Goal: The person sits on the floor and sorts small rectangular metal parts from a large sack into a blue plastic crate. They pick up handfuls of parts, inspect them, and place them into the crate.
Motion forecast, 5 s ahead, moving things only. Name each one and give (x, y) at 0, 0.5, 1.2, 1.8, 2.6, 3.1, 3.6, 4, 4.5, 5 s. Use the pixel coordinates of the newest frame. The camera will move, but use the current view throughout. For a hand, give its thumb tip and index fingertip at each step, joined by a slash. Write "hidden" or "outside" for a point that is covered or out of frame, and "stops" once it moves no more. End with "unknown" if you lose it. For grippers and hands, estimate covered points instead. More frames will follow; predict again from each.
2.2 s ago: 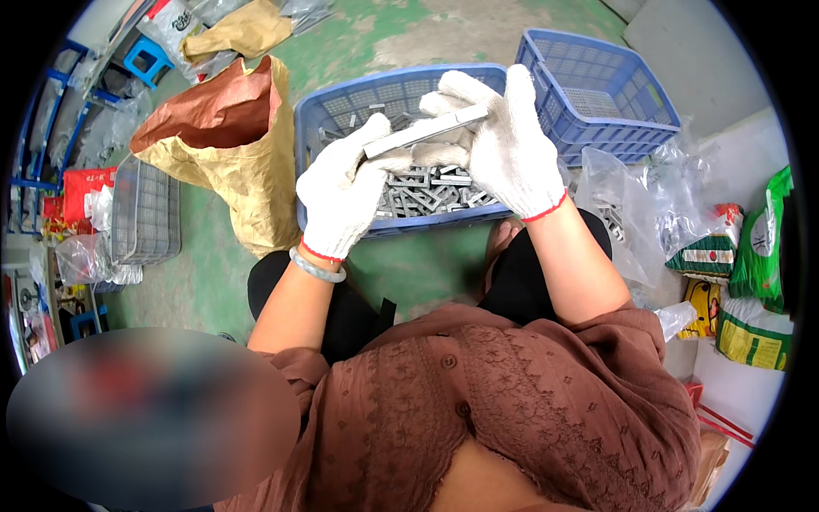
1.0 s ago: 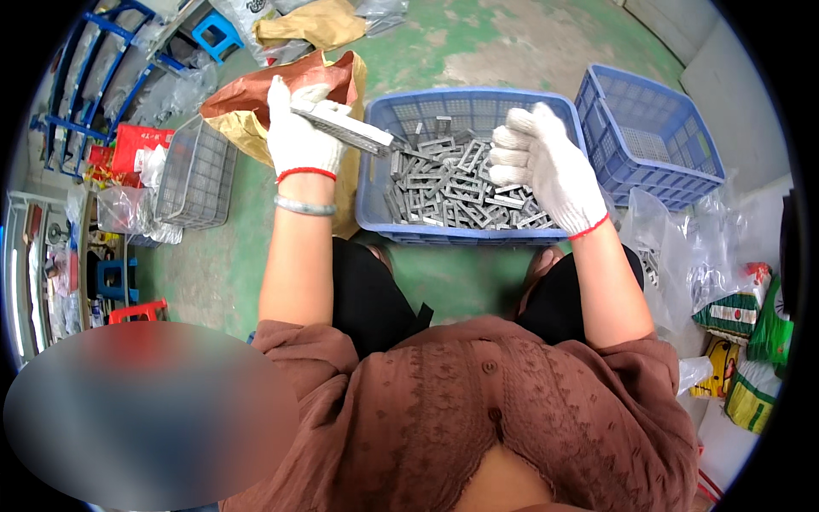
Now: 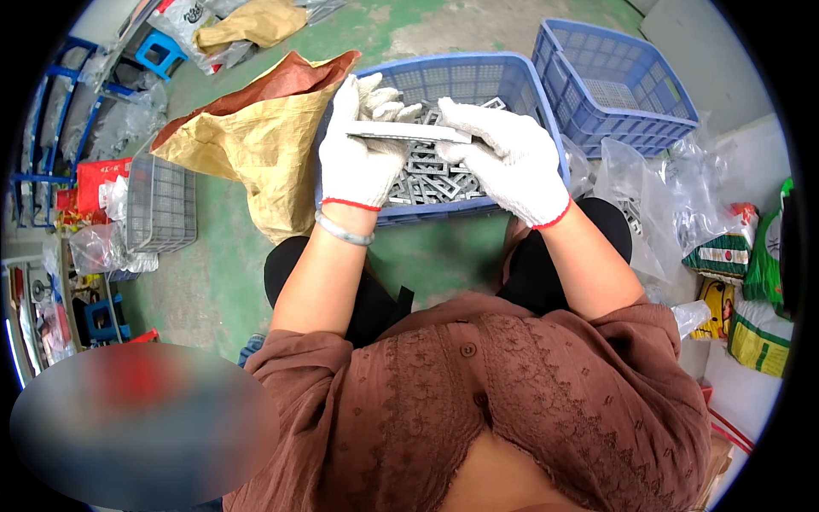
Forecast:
rectangular metal frame: (408, 132) (420, 128) (467, 129) (473, 137) (448, 109) (425, 118) (420, 122) (418, 130) (419, 140) (422, 139)
left hand: (340, 85)/(369, 81) (359, 86)/(387, 83) (443, 129)/(475, 119) (453, 134)/(486, 143) (380, 95)/(424, 91) (365, 92)/(388, 81) (364, 91)/(384, 78) (366, 92)/(393, 80) (376, 102)/(404, 88) (379, 98)/(408, 86)
right hand: (456, 148)/(445, 111) (469, 137)/(461, 99) (501, 105)/(490, 65) (504, 105)/(488, 63) (485, 110)/(485, 80) (453, 153)/(455, 118) (453, 161)/(451, 128) (433, 193)/(430, 154) (420, 213)/(419, 170) (419, 211)/(418, 150)

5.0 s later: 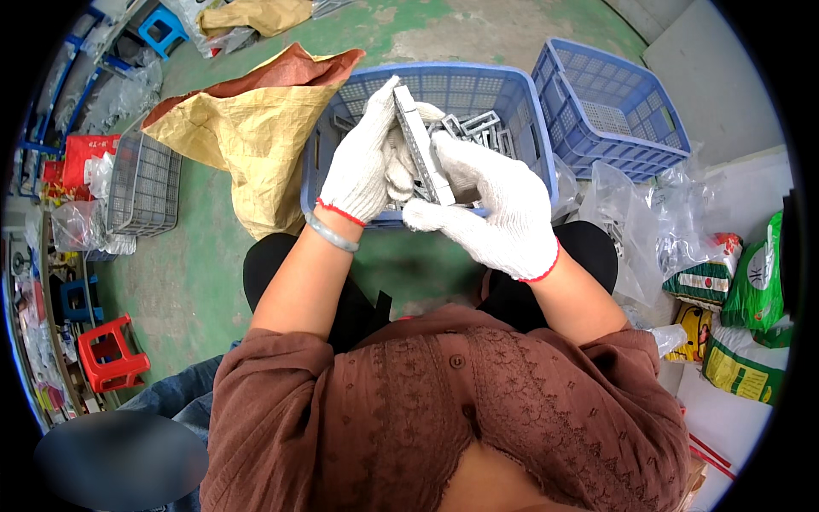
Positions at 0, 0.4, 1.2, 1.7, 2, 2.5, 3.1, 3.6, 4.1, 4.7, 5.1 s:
rectangular metal frame: (422, 146) (423, 144) (300, 33) hidden hidden hidden hidden hidden hidden hidden hidden
yellow woven sack with brown lining: (255, 134) (255, 134) (255, 134) (261, 130) (270, 134) (245, 151) (257, 124) stops
left hand: (383, 99)/(413, 91) (381, 90)/(427, 102) (285, 3)/(285, 10) (275, 112)/(272, 75) (298, 128)/(282, 121) (200, 146)/(174, 139) (399, 189)/(380, 154) (373, 191)/(360, 164) (377, 196)/(365, 169) (377, 202)/(365, 174) (382, 197)/(369, 172)
right hand: (415, 219)/(419, 156) (422, 212)/(452, 106) (433, 180)/(464, 100) (441, 156)/(464, 95) (462, 128)/(485, 83) (497, 101)/(515, 82) (456, 175)/(464, 142) (422, 174)/(437, 133) (431, 180)/(434, 133) (444, 172)/(436, 142) (437, 157)/(445, 140)

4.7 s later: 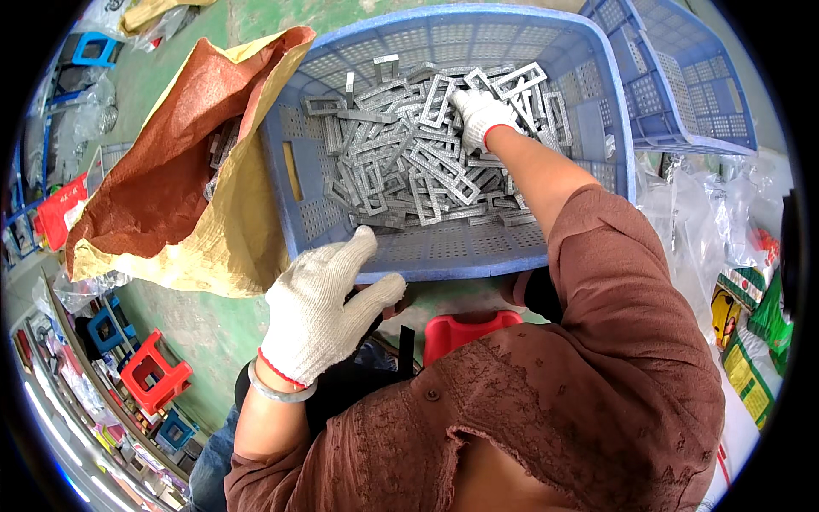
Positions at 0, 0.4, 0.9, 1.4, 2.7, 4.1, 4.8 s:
rectangular metal frame: hidden (472, 99) (408, 165) (471, 284) (473, 247) (439, 250) (473, 279)
rectangular metal frame: hidden hidden (441, 172) (512, 292) (529, 254) (545, 316) (549, 315)
left hand: (396, 292)/(369, 242) (402, 291)/(375, 239) (437, 256)/(392, 160) (473, 348)/(464, 223) (455, 328)/(454, 241) (257, 217)/(409, 174) (365, 319)/(405, 179)
right hand: (472, 145)/(457, 102) (463, 133)/(470, 104) (459, 107)/(433, 69) (602, 305)/(584, 194) (572, 263)/(524, 173) (632, 338)/(564, 186) (624, 356)/(560, 170)

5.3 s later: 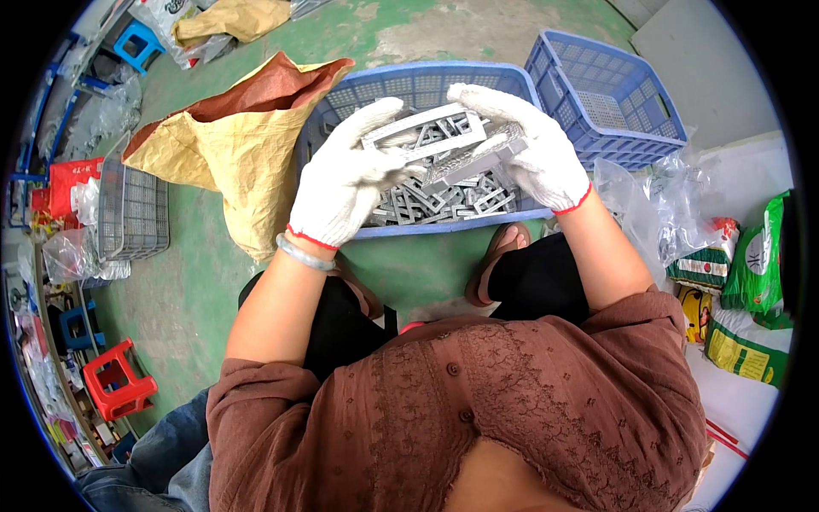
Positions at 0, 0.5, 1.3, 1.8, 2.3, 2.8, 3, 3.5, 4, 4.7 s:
yellow woven sack with brown lining: (243, 143) (243, 143) (243, 143) (243, 143) (237, 163) stops
rectangular metal frame: (424, 134) (399, 188) (446, 169) (307, 38) hidden hidden hidden hidden hidden hidden
rectangular metal frame: (473, 159) (478, 144) (450, 160) (314, 27) hidden hidden hidden hidden hidden hidden
left hand: (385, 162)/(393, 109) (371, 141)/(393, 134) (418, 171)/(416, 142) (289, 34)/(285, 39) (180, 166)/(188, 162) (332, 150)/(319, 139) (383, 181)/(367, 173) (381, 194)/(369, 192) (379, 200)/(374, 188) (384, 167)/(361, 133)
right hand: (515, 145)/(466, 94) (521, 133)/(474, 96) (485, 133)/(469, 97) (480, 113)/(468, 85) (471, 119)/(463, 94) (488, 134)/(486, 119) (505, 163)/(508, 158) (502, 176)/(499, 154) (498, 161)/(499, 154) (466, 140)/(433, 111)

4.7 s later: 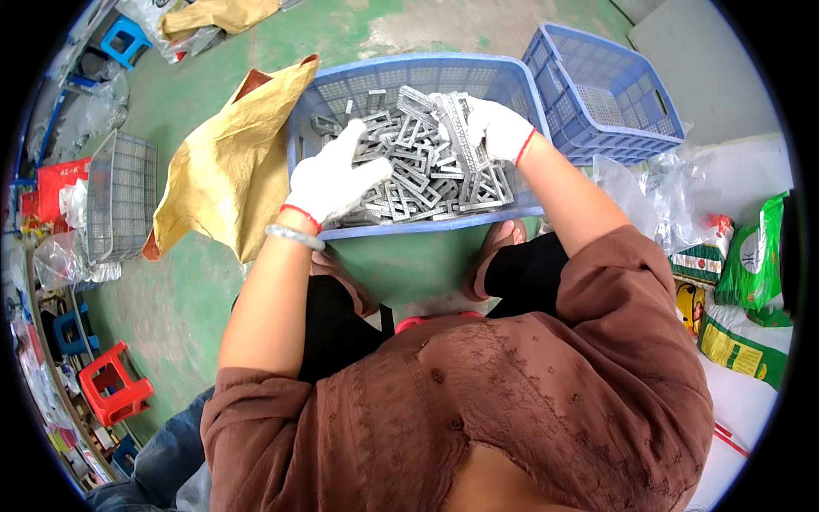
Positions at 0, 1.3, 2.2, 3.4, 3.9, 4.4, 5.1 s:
rectangular metal frame: (425, 109) (432, 140) (442, 139) (432, 127) (407, 150) hidden hidden
rectangular metal frame: (454, 138) (497, 149) (512, 162) (503, 154) (480, 140) (463, 135) (439, 137)
rectangular metal frame: (470, 147) (513, 164) (528, 171) (516, 165) (506, 165) (498, 171) (514, 175)
left hand: (381, 165)/(356, 129) (407, 150)/(404, 118) (398, 175)/(385, 90) (390, 163)/(364, 86) (373, 161)/(389, 123) (456, 174)/(465, 163) (402, 144)/(421, 143)
right hand: (465, 137)/(431, 105) (520, 171)/(482, 109) (537, 179)/(496, 92) (521, 172)/(488, 96) (514, 175)/(472, 105) (502, 188)/(461, 104) (520, 181)/(468, 110)

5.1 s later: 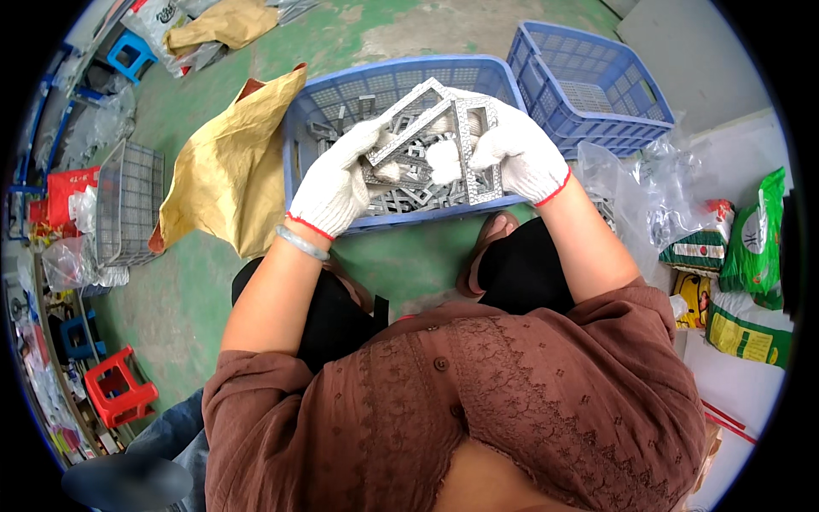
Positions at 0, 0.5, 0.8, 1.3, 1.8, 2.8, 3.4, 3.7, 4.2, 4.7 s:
rectangular metal frame: hidden (362, 112) (360, 110) (326, 93) (338, 108) (394, 185) (382, 160) (387, 130) (390, 127) (304, 105)
rectangular metal frame: (407, 123) (404, 126) (407, 123) (405, 131) (378, 125) (397, 195) (394, 156) (392, 135) (394, 131) (308, 116)
rectangular metal frame: (479, 151) (478, 151) (478, 151) (476, 158) (466, 160) (442, 149) (429, 143) (431, 133) (430, 137) (313, 129)
left hand: (375, 132)/(395, 132) (400, 153)/(389, 121) (391, 154)/(381, 118) (361, 141)/(370, 115) (354, 147)/(348, 126) (385, 152)/(405, 149) (418, 170)/(421, 147) (417, 167)/(406, 137) (417, 168)/(397, 139) (303, 131)/(296, 117)
right hand: (483, 155)/(433, 97) (475, 150)/(433, 91) (477, 155)/(437, 90) (476, 164)/(437, 90) (465, 151)/(424, 101) (465, 112)/(437, 83) (451, 96)/(436, 107) (494, 72)/(447, 98) (479, 77)/(438, 104) (419, 131)/(419, 122)

